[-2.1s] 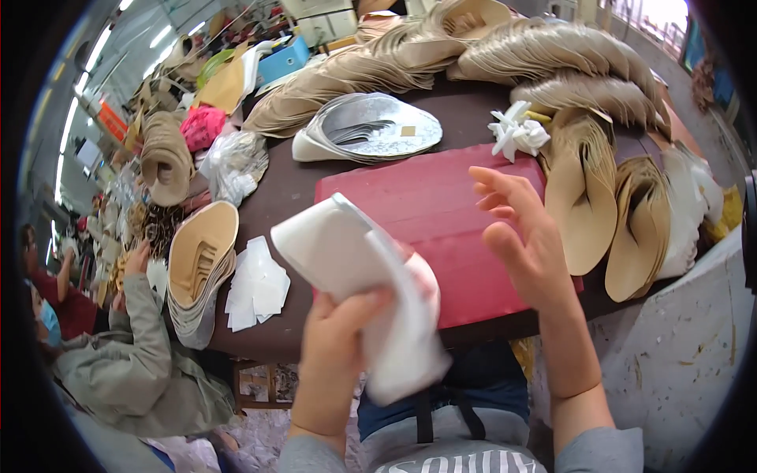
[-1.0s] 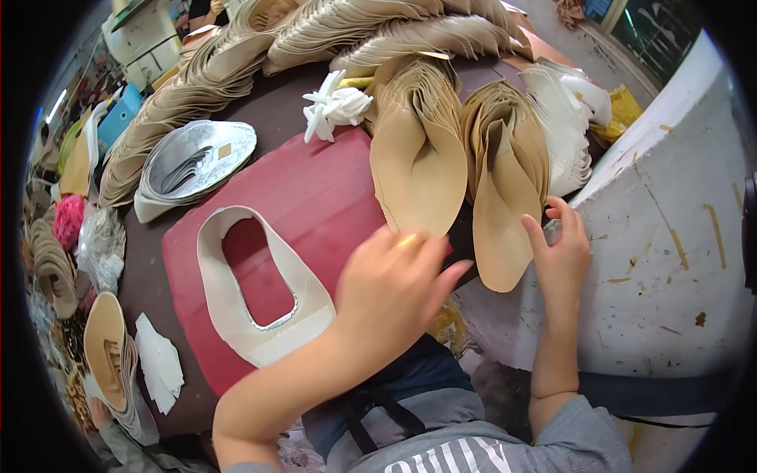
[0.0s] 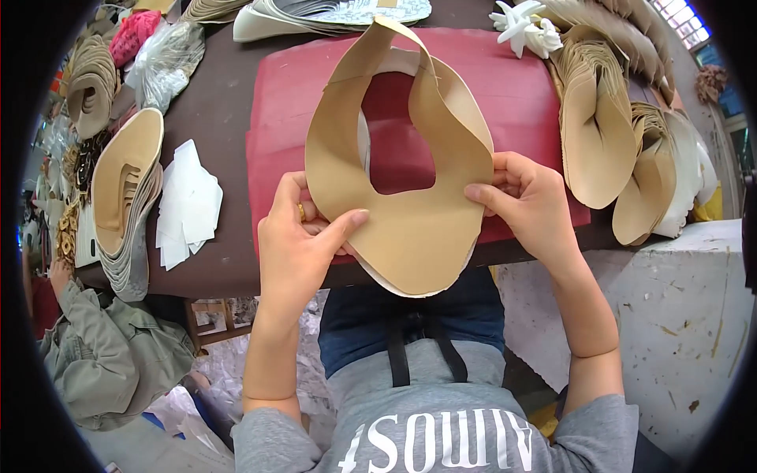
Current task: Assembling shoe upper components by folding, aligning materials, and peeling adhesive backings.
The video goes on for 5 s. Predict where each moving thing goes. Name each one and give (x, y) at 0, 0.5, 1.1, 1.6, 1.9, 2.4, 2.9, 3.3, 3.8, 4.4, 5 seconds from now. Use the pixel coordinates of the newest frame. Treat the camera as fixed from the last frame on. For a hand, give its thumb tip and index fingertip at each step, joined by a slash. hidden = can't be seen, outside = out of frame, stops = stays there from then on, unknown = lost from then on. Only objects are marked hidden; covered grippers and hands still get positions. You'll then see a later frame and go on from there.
silver patterned shoe upper with white backing: (364, 142) (364, 142) (358, 256) (360, 158) (366, 150) (361, 142) (373, 72) (339, 95) (373, 151) (358, 126) (472, 83)
tan shoe lining: (408, 213) (410, 212) (395, 210) (425, 190) (422, 145) (376, 181) (349, 166) (348, 175) (409, 103) (394, 91) (523, 68)
left hand: (356, 218)/(327, 189) (364, 207)/(336, 184) (464, 275)/(470, 232) (466, 270)/(471, 220) (469, 229)/(462, 180) (459, 231)/(462, 191) (461, 213)/(464, 173) (462, 175)/(460, 146) (485, 157)/(473, 125) (495, 128)/(489, 106) (497, 135)/(496, 123)
right hand: (474, 194)/(472, 170) (476, 193)/(475, 175) (483, 195)/(478, 170) (483, 137)/(470, 116) (481, 125)/(473, 112) (488, 129)/(484, 116) (510, 116)/(495, 100) (489, 114)/(484, 99) (513, 97)/(500, 80) (513, 91)/(525, 87) (530, 115)/(540, 120)

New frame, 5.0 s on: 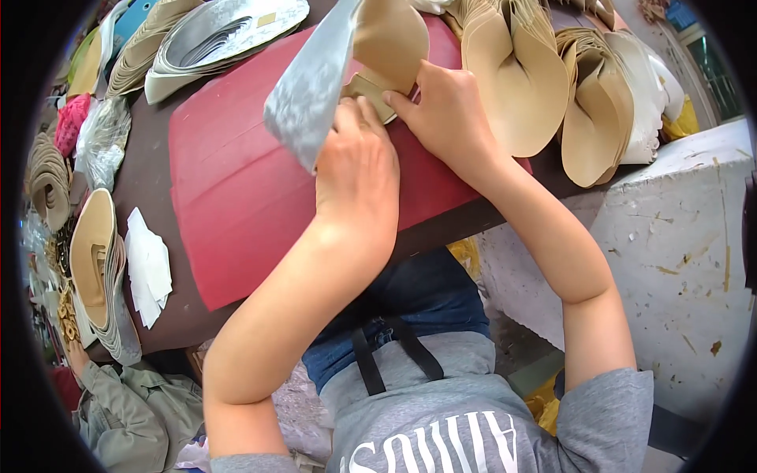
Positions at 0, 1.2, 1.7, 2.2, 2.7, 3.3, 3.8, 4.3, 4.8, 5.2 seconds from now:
silver patterned shoe upper with white backing: (310, 95) (218, 224) (189, 226) (175, 234) (205, 232) (209, 227) (191, 210) (175, 205) (181, 212) (178, 218)
tan shoe lining: (388, 47) (300, 211) (285, 231) (280, 221) (282, 244) (277, 254) (273, 242) (267, 239) (285, 223) (301, 222)
left hand: (361, 135)/(359, 123) (189, 288)/(183, 264) (213, 287)/(201, 260) (206, 285)/(195, 262) (218, 295)/(203, 271) (224, 314)/(209, 281) (236, 311)/(221, 276) (250, 304)/(224, 266) (235, 301)/(205, 262) (194, 313)/(183, 285)
right hand: (398, 97)/(416, 98) (304, 234)/(256, 210) (272, 232)/(236, 226) (240, 227)/(219, 213) (268, 254)/(237, 245) (240, 292)/(214, 244) (236, 216)/(242, 177) (220, 196)/(248, 164) (265, 262)/(241, 221) (313, 232)/(304, 161)

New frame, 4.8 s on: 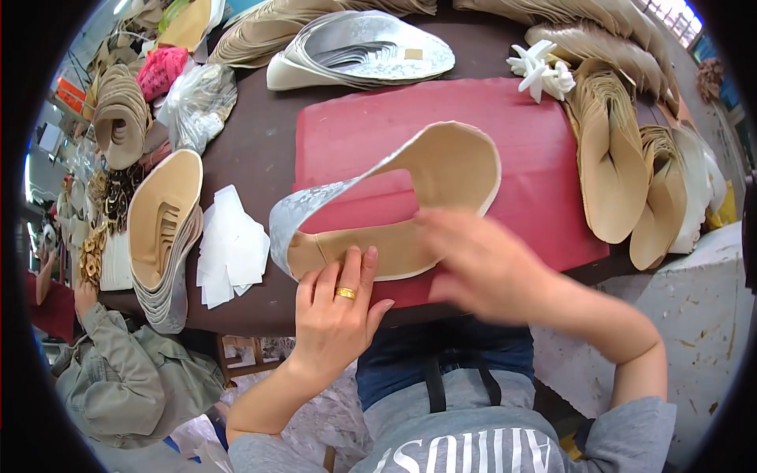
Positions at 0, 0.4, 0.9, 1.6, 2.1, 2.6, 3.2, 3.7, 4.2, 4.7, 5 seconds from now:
silver patterned shoe upper with white backing: (325, 196) (318, 200) (263, 210) (483, 327) (490, 249) (200, 114) (161, 305) stops
tan shoe lining: (408, 236) (423, 239) (381, 127) (441, 257) (597, 185) (229, 63) (165, 218) stops
silver patterned shoe upper with white backing: (367, 52) (367, 52) (367, 52) (367, 52) (367, 52) (367, 52) (360, 56) outside (412, 175) stops
left hand: (381, 296)/(366, 253) (324, 299)/(327, 269) (341, 312)/(349, 297) (366, 308)/(367, 289) (424, 298)/(434, 271) (148, 231)/(148, 209) (268, 170)/(260, 139) (263, 113)/(278, 92) (211, 298)/(200, 276) (201, 286)/(201, 272) (201, 298)/(197, 291)
right hand: (445, 267)/(440, 228) (484, 252)/(495, 197) (456, 284)/(443, 278) (477, 294)/(454, 273) (528, 287)/(494, 270) (565, 321)/(544, 309) (379, 79)/(375, 64) outside (238, 267)/(230, 262) (248, 266)/(233, 263) (250, 262)/(233, 257)

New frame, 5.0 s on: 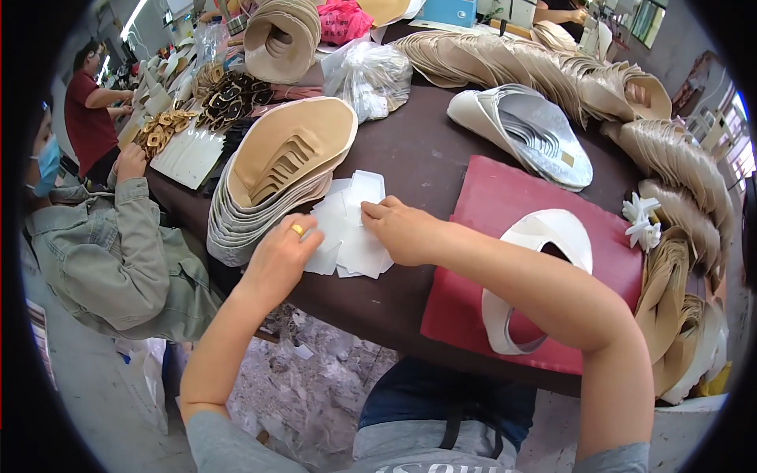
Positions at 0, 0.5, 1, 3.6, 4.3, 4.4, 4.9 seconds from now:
silver patterned shoe upper with white backing: (538, 248) (538, 248) (538, 248) (570, 263) (528, 237) (532, 234) (504, 244)
white adhesive reinforcement piece: hidden hidden hidden (654, 373) (624, 348) (614, 344) (613, 345)
left hand: (324, 233)/(328, 225) (330, 221)/(334, 212) (332, 217)/(341, 209) (645, 374)/(633, 370) (622, 354)/(615, 343) (619, 345)/(613, 333) (636, 338)/(637, 296)
right hand: (397, 234)/(374, 218) (391, 231)/(376, 212) (389, 238)/(372, 217) (682, 377)/(696, 359) (655, 349)/(642, 343) (658, 348)/(647, 343) (621, 355)/(621, 346)

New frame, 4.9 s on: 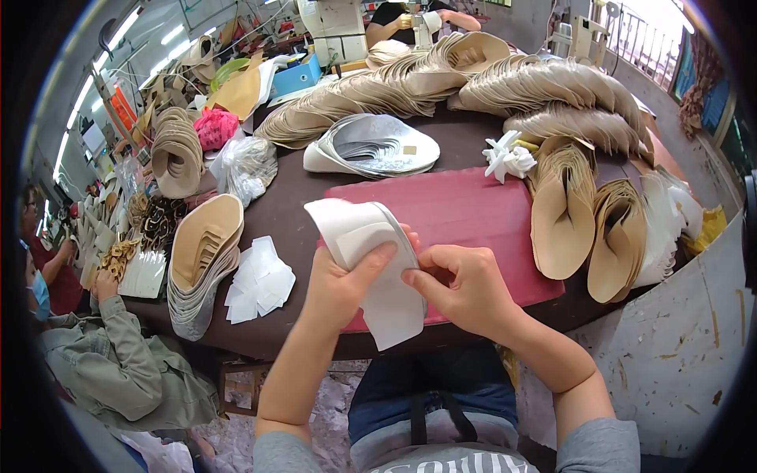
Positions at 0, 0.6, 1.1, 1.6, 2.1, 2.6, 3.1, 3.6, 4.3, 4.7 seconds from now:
silver patterned shoe upper with white backing: (373, 248) (350, 272) (363, 260) (351, 247) (371, 231) (388, 249) (397, 235) (399, 253) (426, 241) (429, 263)
white adhesive reinforcement piece: (384, 272) (402, 279) (382, 278) (362, 231) (348, 198) (354, 228) (367, 201) (368, 224) (393, 219) (396, 246)
left hand: (392, 256)/(391, 225) (342, 216)/(382, 200) (307, 226)/(355, 211) (314, 243)/(313, 219) (323, 211)/(328, 196) (341, 215)/(353, 219) (336, 291)/(364, 287) (353, 191)/(372, 195) (376, 208)/(389, 226) (380, 241)/(388, 244)
right hand: (414, 277)/(418, 270) (398, 256)/(391, 222) (396, 263)/(398, 253) (362, 222)/(366, 215) (381, 149)/(391, 140) (380, 198)/(382, 212) (407, 171)/(403, 182) (389, 180)/(391, 159) (417, 191)/(413, 201) (434, 206)/(427, 216)

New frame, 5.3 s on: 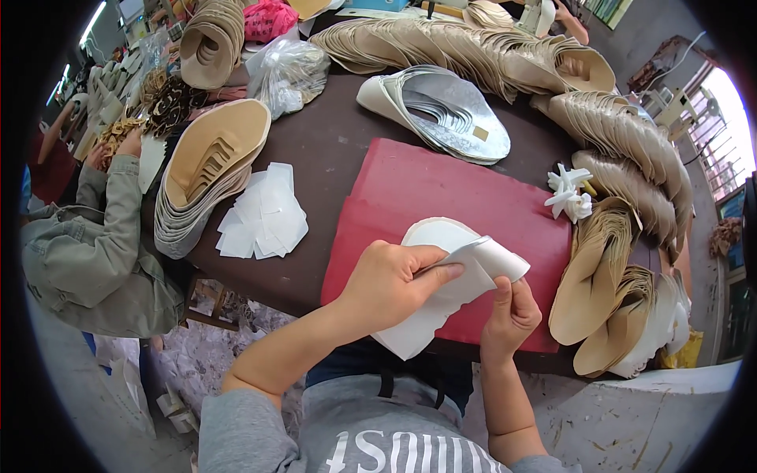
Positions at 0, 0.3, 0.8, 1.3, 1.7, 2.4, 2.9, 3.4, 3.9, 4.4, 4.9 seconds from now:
silver patterned shoe upper with white backing: (455, 266) (448, 263) (442, 263) (416, 219) (428, 263) (422, 307) (429, 308) (437, 313) (446, 316) (423, 310) (427, 308)
white adhesive reinforcement piece: (452, 296) (445, 298) (426, 287) (447, 290) hidden hidden hidden hidden hidden hidden hidden
left hand: (446, 275)/(445, 270) (443, 278)/(442, 284) (420, 259)/(426, 265) (428, 279)/(499, 320) (463, 235)/(467, 228) (427, 222)/(429, 229) (450, 229)/(452, 240) (466, 234)/(463, 247) (472, 230)/(466, 246) (454, 224)/(455, 240) (452, 222)/(451, 233)
right hand: (499, 282)/(492, 272) (473, 277)/(477, 263) (467, 271)/(474, 255) (501, 248)/(493, 232) (507, 273)/(503, 251) (495, 250)/(498, 234) (476, 264)/(481, 252) (476, 271)/(481, 259) (485, 262)/(489, 250) (489, 256)/(491, 241) (483, 266)/(487, 257)

